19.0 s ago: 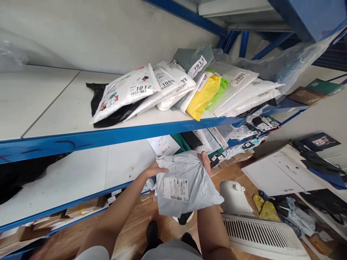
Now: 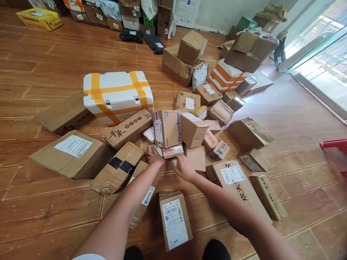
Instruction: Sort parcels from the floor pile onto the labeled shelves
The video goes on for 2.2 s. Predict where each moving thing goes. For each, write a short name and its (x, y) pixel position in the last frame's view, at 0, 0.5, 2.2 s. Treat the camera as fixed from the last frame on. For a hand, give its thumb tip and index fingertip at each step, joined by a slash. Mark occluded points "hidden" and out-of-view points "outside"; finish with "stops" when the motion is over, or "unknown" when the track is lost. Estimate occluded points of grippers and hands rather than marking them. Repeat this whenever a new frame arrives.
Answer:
small narrow cardboard box with white label: (155, 152) (175, 199) hidden
small cardboard box with pink-printed tape: (173, 152) (172, 157) (202, 240)
left hand: (165, 161)/(153, 149) (168, 223)/(171, 185) (183, 259)/(192, 257)
right hand: (177, 174)/(177, 160) (176, 167)/(178, 152) (206, 185)/(197, 175)

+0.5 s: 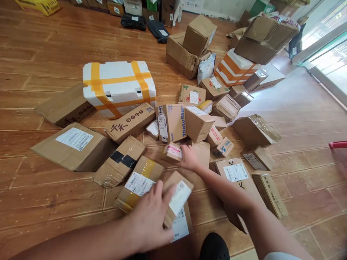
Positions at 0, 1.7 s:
small cardboard box with pink-printed tape: (174, 152) (203, 239)
left hand: (168, 220)/(172, 182) (183, 259)/(192, 258)
right hand: (178, 163)/(180, 148) (209, 185)/(200, 173)

